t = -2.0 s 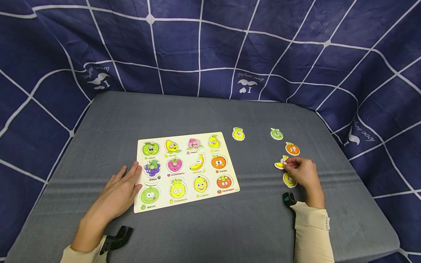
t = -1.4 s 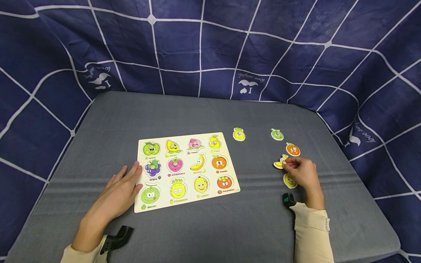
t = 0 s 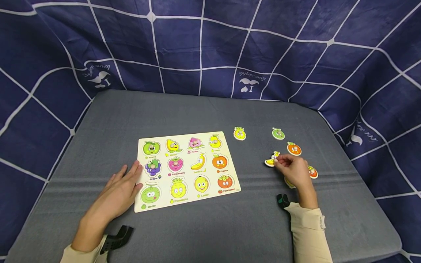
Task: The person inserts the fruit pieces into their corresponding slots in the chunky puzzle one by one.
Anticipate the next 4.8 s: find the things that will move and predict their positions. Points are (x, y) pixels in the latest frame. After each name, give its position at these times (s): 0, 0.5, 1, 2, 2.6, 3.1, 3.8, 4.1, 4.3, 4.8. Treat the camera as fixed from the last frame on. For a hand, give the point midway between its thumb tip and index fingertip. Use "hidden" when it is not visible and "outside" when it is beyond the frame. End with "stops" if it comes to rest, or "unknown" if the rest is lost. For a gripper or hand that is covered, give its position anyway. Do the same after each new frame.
yellow banana puzzle piece: (272, 161) (270, 161) (266, 161) (262, 161) (259, 161) (256, 161) (253, 161) (251, 161) (250, 161) (245, 161)
right hand: (276, 163) (274, 163) (270, 163) (265, 163) (262, 163) (259, 163) (255, 163) (254, 163) (253, 163) (248, 163)

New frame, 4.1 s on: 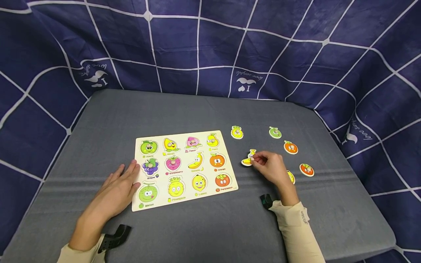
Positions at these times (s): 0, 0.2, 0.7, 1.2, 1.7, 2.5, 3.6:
yellow banana puzzle piece: (249, 159) (247, 160) (243, 160) (237, 160) (230, 161) (218, 162) (206, 162)
right hand: (251, 162) (250, 162) (245, 162) (239, 162) (232, 163) (219, 163) (207, 164)

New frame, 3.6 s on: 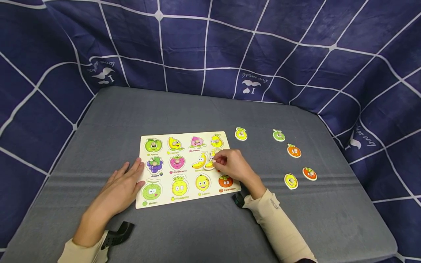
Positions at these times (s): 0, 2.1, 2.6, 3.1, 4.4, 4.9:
yellow banana puzzle piece: (210, 162) (201, 163) stops
right hand: (211, 165) (203, 165) (201, 164) (200, 164) (223, 148) (240, 145)

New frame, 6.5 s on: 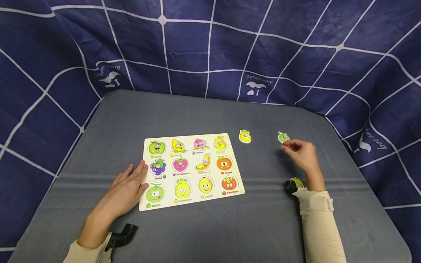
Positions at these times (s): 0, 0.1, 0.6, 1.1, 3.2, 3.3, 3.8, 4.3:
right hand: (284, 146) (286, 146) (295, 144) (305, 149) (303, 155) (302, 155) (300, 154) (297, 153)

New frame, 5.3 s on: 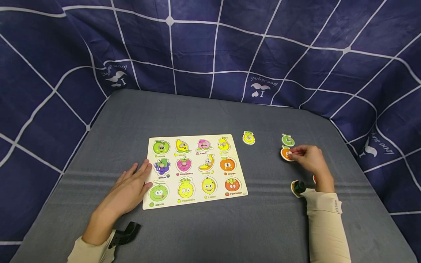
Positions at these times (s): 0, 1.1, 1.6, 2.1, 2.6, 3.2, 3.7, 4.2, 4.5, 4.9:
orange fruit puzzle piece: (287, 154) (277, 154) (271, 154) (266, 154) (260, 156) (254, 156) (247, 156) (242, 157) (236, 158) (231, 161)
right hand: (291, 155) (279, 155) (274, 155) (268, 156) (262, 157) (255, 157) (248, 158) (242, 159) (235, 159) (230, 162)

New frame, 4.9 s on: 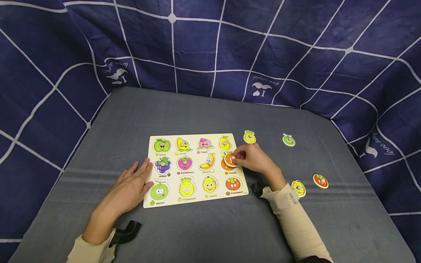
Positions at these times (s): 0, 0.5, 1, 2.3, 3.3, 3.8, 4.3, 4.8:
right hand: (231, 161) (228, 163) (226, 165) (227, 165) (251, 150) (266, 146) (282, 138) (294, 138)

